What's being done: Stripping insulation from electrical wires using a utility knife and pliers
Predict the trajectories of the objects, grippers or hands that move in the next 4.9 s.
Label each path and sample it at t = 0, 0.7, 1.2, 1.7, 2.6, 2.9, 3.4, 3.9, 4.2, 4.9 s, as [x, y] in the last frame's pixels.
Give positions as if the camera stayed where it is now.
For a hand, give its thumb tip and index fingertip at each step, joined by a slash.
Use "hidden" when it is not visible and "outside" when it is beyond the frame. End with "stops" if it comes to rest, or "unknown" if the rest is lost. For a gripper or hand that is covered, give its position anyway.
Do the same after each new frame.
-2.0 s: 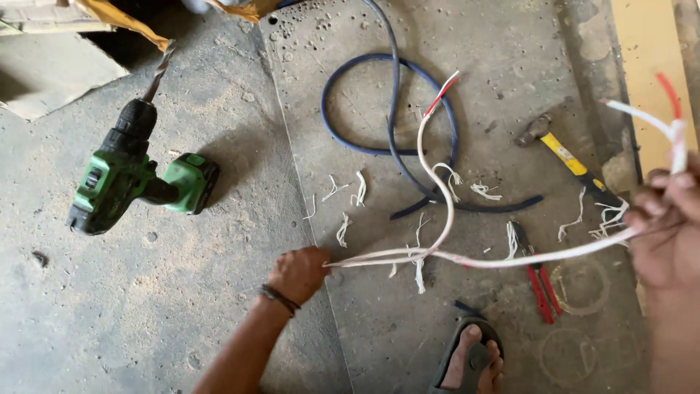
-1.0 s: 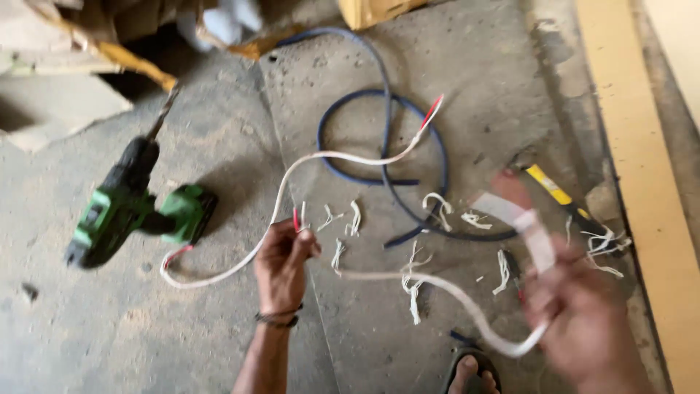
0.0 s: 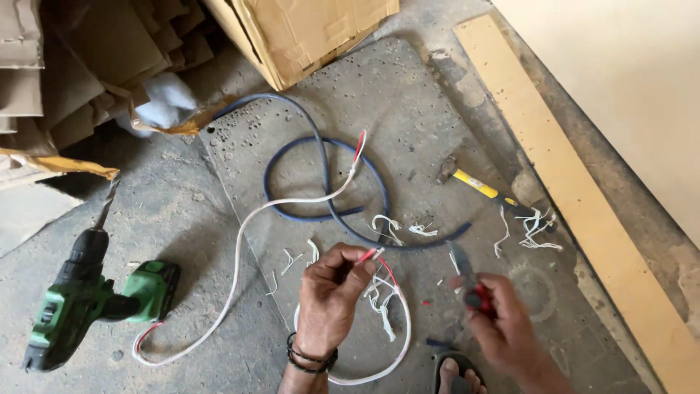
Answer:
white cable with red and white wires: [377, 375] [325, 302] [384, 366] [392, 356] [407, 349] [410, 349] [412, 350] [414, 343] stops
red utility knife: [472, 291] [470, 280] [461, 300] [435, 311] [427, 310] [426, 305] [424, 301] [426, 322] [427, 315] [413, 298]
left hand: [371, 268]/[374, 263] [412, 336]/[401, 334] [415, 296]/[412, 286] [408, 290]/[403, 286] [402, 294]/[396, 288] [406, 301]/[401, 297] [407, 302]/[400, 299] [399, 304]/[394, 306] [403, 299]/[400, 301] [388, 294]/[394, 296]
right hand: [472, 314]/[462, 281] [433, 299]/[431, 300] [469, 314]/[442, 267] [441, 335]/[424, 292] [435, 336]/[415, 296] [434, 331]/[412, 296] [431, 329]/[405, 289] [430, 347]/[409, 304] [433, 343]/[412, 299] [421, 327]/[401, 292]

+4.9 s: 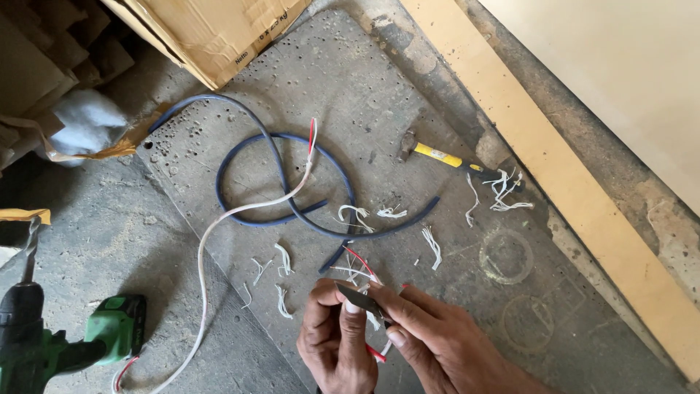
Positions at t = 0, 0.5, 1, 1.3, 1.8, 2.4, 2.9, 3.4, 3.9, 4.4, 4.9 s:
white cable with red and white wires: [386, 349] [389, 351] [386, 354] [387, 349] [386, 352] [392, 347] [393, 347] [396, 344] [332, 286] stops
red utility knife: [375, 309] [384, 307] [374, 298] [373, 303] [380, 307] [390, 309] [384, 308] [392, 297] [436, 277] [431, 290] [428, 314]
left hand: [356, 300]/[362, 302] [367, 297]/[370, 300] [359, 299]/[359, 299] [362, 296]/[366, 303] [356, 300]/[370, 312] [371, 302]/[376, 310] [376, 304]/[381, 304] [381, 299]/[380, 290] [400, 307]/[403, 299] [393, 300]/[398, 298] [382, 300]/[387, 299]
right hand: [392, 333]/[367, 298] [401, 330]/[376, 292] [394, 324]/[364, 285] [391, 328]/[365, 293] [400, 325]/[368, 296] [410, 333]/[379, 296] [405, 333]/[372, 294] [413, 319]/[376, 279] [410, 298]/[408, 297] [440, 310]/[420, 292] [429, 333]/[423, 318]

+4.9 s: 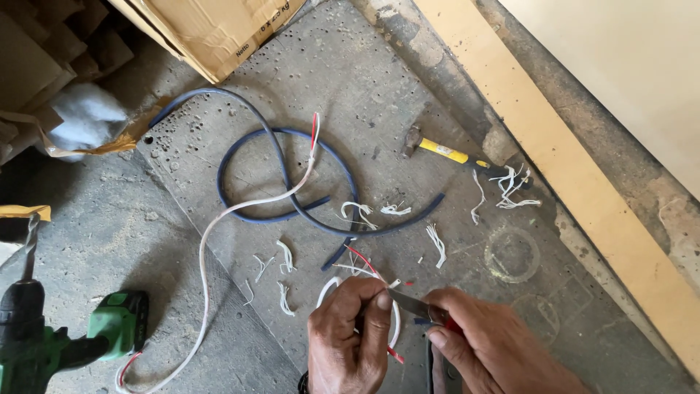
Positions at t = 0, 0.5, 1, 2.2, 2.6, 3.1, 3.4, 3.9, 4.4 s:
white cable with red and white wires: [328, 287] [326, 288] [326, 286] [387, 287] [400, 333] [373, 312] [373, 323] [373, 324] [337, 305]
red utility knife: [431, 313] [429, 313] [413, 310] [426, 312] [449, 264] [447, 273] stops
left hand: [383, 299]/[389, 298] [383, 301]/[386, 300] [382, 303]/[381, 313] [385, 306]/[395, 317] [388, 294]/[396, 300] [406, 311]/[406, 317] [417, 314]/[410, 311] [421, 324]/[413, 318] [424, 318]/[420, 315]
right hand: [432, 333]/[426, 316] [430, 332]/[426, 323] [415, 328]/[410, 318] [429, 326]/[420, 321] [452, 278]/[434, 256] [428, 302]/[427, 303] [436, 297]/[429, 306] [440, 317]/[431, 318] [432, 321]/[451, 328]

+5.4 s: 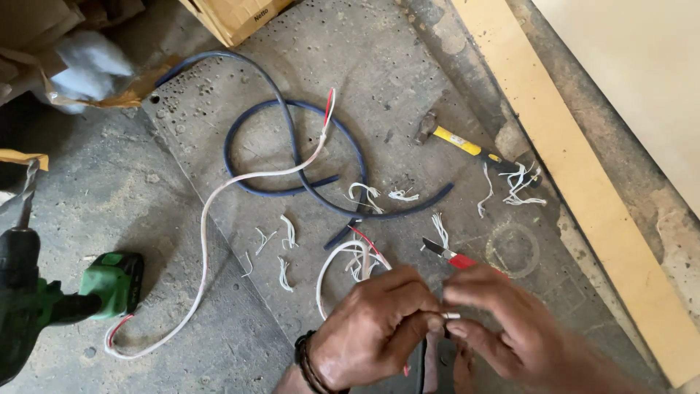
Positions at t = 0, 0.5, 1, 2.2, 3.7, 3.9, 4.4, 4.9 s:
white cable with red and white wires: [326, 266] [326, 263] [321, 266] [340, 270] [329, 272] stops
left hand: [429, 318]/[432, 323] [441, 331]/[443, 323] [429, 319]/[425, 327] [443, 327]/[440, 330] [439, 337]/[438, 335] [439, 332]/[438, 334] [438, 342]/[440, 341] [426, 333]/[425, 336]
right hand: [453, 330]/[447, 299] [459, 309]/[460, 313] [443, 328]/[448, 318] [466, 319]/[466, 334] [460, 325]/[459, 326] [451, 325]/[456, 327] [457, 338]/[473, 349] [458, 307]/[461, 301]

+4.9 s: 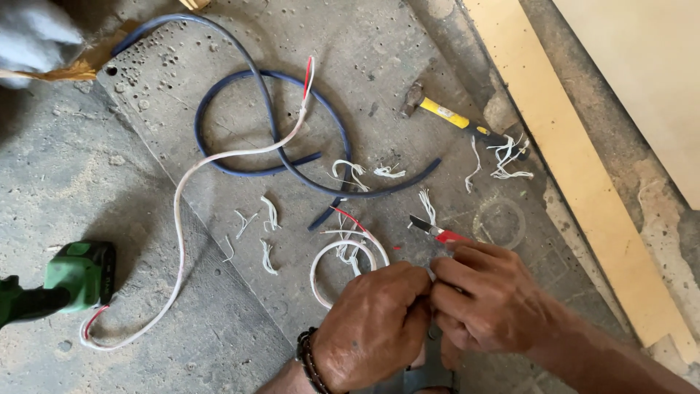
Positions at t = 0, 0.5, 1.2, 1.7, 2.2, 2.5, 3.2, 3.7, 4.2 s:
white cable with red and white wires: [317, 258] [317, 257] [308, 244] [299, 245] [302, 245] [292, 242] [298, 248] [294, 248] [289, 245]
left hand: [418, 316]/[417, 320] [395, 321]/[400, 328] [422, 294]/[428, 267] [420, 302]/[421, 314] [423, 290]/[423, 283] [414, 290]/[424, 283] [428, 303]/[430, 307] [431, 316]/[431, 318] [430, 296]/[443, 272]
right hand: [447, 285]/[451, 280] [430, 340]/[417, 302] [443, 269]/[441, 278] [434, 302]/[440, 294] [446, 280]/[443, 288] [450, 295]/[441, 279] [453, 304]/[453, 311] [448, 319]/[449, 307] [461, 274]/[452, 284]

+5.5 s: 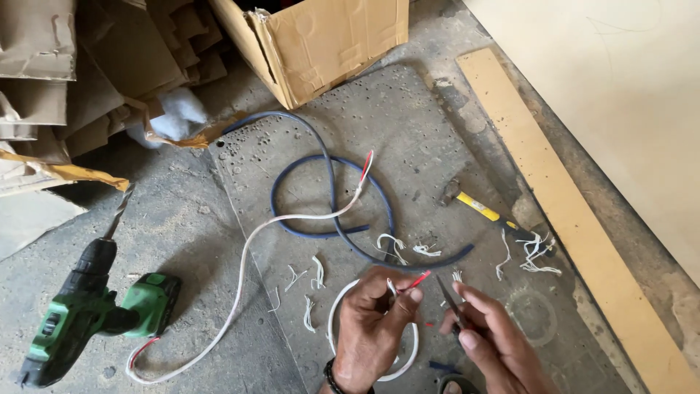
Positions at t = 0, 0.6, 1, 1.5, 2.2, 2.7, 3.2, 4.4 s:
white cable with red and white wires: [334, 309] [337, 307] [341, 301] [342, 292] [345, 294] [353, 299] [355, 308] [357, 302]
red utility knife: [458, 315] [446, 319] [446, 322] [444, 330] [440, 328] [455, 337] [466, 344] [455, 337]
left hand: [417, 293]/[416, 291] [421, 303]/[423, 301] [421, 309]/[420, 311] [410, 327]/[425, 319] [423, 325]/[419, 330] [429, 322]/[427, 332] [424, 325]/[432, 336] [438, 328]/[431, 337]
right hand: [466, 338]/[454, 291] [453, 336]/[436, 293] [453, 347]/[439, 296] [450, 352]/[436, 307] [446, 357]/[432, 315] [461, 363]/[440, 318] [472, 372]/[448, 322] [460, 368]/[444, 325]

